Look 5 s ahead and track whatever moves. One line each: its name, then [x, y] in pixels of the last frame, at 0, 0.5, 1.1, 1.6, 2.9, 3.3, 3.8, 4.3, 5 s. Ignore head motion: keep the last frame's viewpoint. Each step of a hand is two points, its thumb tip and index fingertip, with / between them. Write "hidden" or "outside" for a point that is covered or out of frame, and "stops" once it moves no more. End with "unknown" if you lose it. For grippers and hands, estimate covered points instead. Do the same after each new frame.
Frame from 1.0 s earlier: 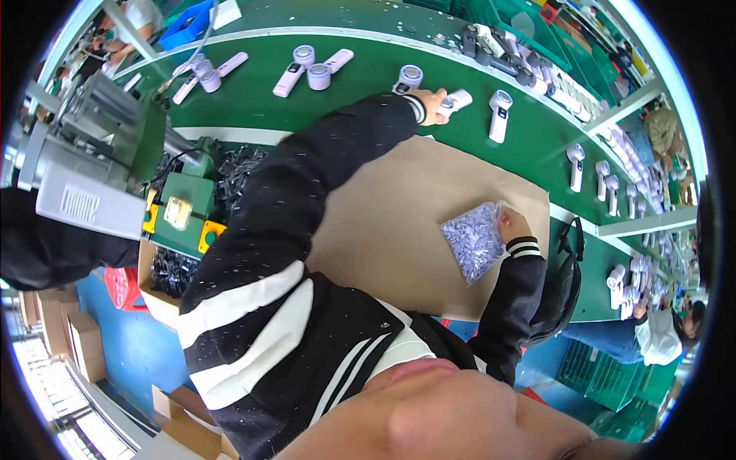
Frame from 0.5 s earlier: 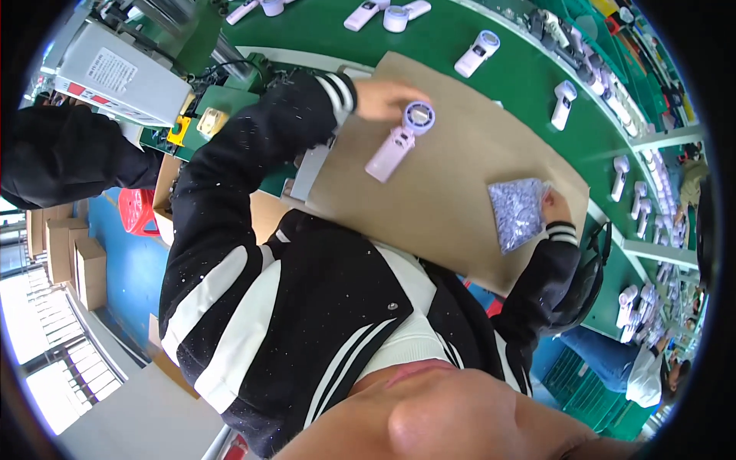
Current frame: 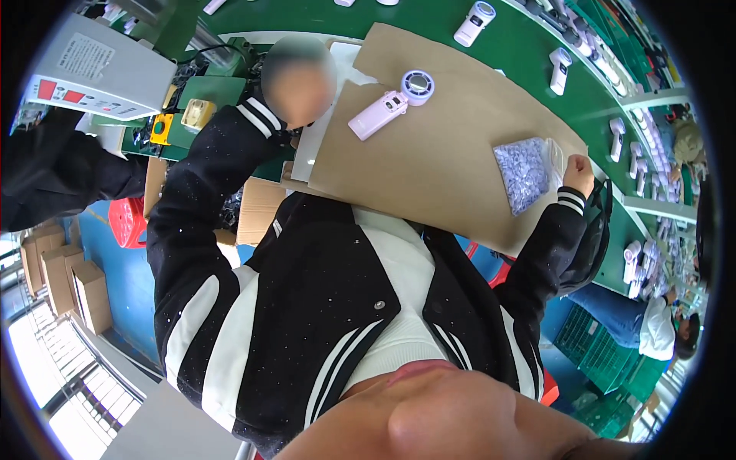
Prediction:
lilac handheld fan: [391, 106] [391, 106] [391, 106] [391, 106] [436, 64] outside outside stops
lilac handheld fan: outside outside outside outside outside outside [472, 7] [411, 113] [407, 106]
small black display cover: hidden [383, 107] [386, 100] [410, 99] hidden hidden hidden hidden hidden
tiny lilac button: hidden [438, 116] [405, 106] hidden hidden hidden hidden hidden hidden
left hand: [317, 98]/[321, 93] [381, 115]/[379, 107] [381, 107]/[384, 92] [399, 112]/[400, 101] [416, 78]/[418, 62] outside [469, 24]/[462, 13] [407, 96]/[425, 103] [301, 56]/[305, 50]
right hand: [572, 159]/[571, 161] [440, 121]/[436, 114] [412, 116]/[413, 109] [417, 106]/[419, 107] [428, 85]/[432, 64] [534, 119]/[539, 109] [547, 177]/[547, 173] [562, 165]/[562, 165] [439, 122]/[434, 122]

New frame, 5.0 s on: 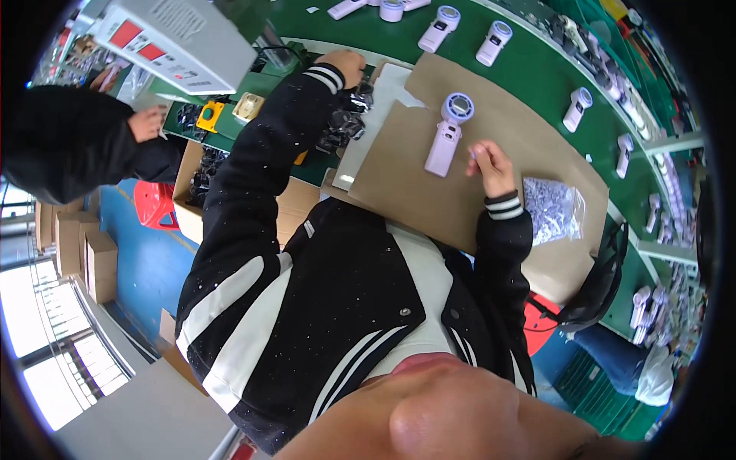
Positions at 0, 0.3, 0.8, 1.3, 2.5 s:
small black display cover: hidden [349, 70] [371, 60] [438, 125] [454, 129]
tiny lilac button: [473, 154] [454, 148] [446, 133] hidden hidden
left hand: [353, 71]/[357, 66] [340, 73]/[348, 67] [364, 59]/[368, 50] [433, 122]/[442, 116] [438, 122]/[435, 118]
right hand: [475, 151]/[470, 151] [459, 151]/[454, 150] [451, 138]/[449, 135] [457, 130]/[457, 124] [463, 135]/[464, 144]

